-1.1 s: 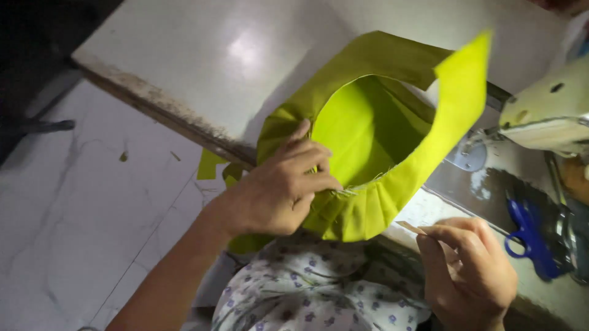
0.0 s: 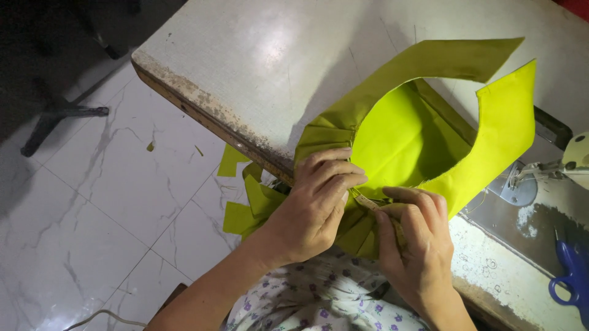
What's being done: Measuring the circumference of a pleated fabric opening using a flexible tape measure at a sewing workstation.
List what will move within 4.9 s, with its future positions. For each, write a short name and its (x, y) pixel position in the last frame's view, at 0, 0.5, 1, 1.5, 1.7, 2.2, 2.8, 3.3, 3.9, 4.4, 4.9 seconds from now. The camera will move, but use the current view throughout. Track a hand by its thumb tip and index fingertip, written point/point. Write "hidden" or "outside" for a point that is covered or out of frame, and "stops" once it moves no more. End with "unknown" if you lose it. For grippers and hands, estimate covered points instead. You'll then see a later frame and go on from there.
lime green pleated fabric piece: (410, 147) (416, 150) (419, 157) (417, 155) (421, 155) (426, 153) (431, 155) (424, 166) (426, 164) (426, 162) (414, 149)
pale pink tape measure: (368, 203) (375, 208) (385, 220) (411, 215) (420, 209) (429, 201) (435, 200) (425, 204) (422, 205) (421, 209) (422, 215)
left hand: (343, 193)/(364, 180) (358, 199)/(367, 205) (362, 205)/(362, 213) (370, 206)/(362, 217) (369, 204)/(368, 217) (376, 205)/(376, 216) (379, 208)/(378, 217) (373, 211)/(374, 220) (376, 212)/(378, 220) (372, 211)/(375, 223) (360, 205)/(368, 216)
right hand: (381, 211)/(382, 213) (383, 212)/(383, 213) (394, 230)/(406, 224) (448, 211)/(442, 204) (448, 201)/(448, 194) (445, 193)/(456, 187) (446, 193)/(460, 191) (444, 197)/(458, 194) (445, 194)/(456, 191) (446, 200)/(453, 194) (450, 214)/(442, 202)

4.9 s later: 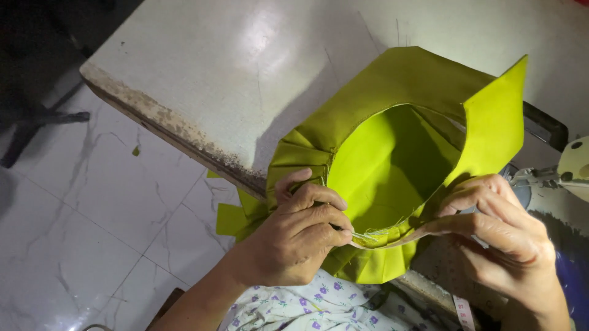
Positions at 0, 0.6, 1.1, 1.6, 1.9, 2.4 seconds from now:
lime green pleated fabric piece: (394, 165) (392, 167) (394, 167) (394, 173) (376, 151) (445, 211)
pale pink tape measure: (405, 240) (402, 231) (400, 225) (400, 230) outside outside
left hand: (336, 230)/(344, 245) (341, 231)/(347, 245) (344, 230)/(348, 239) (346, 238)/(350, 235) (342, 210)/(349, 191) (374, 242)/(397, 224)
right hand: (436, 240)/(428, 225) (432, 218)/(430, 216) (430, 211)/(432, 211) (437, 220)/(438, 217) outside outside

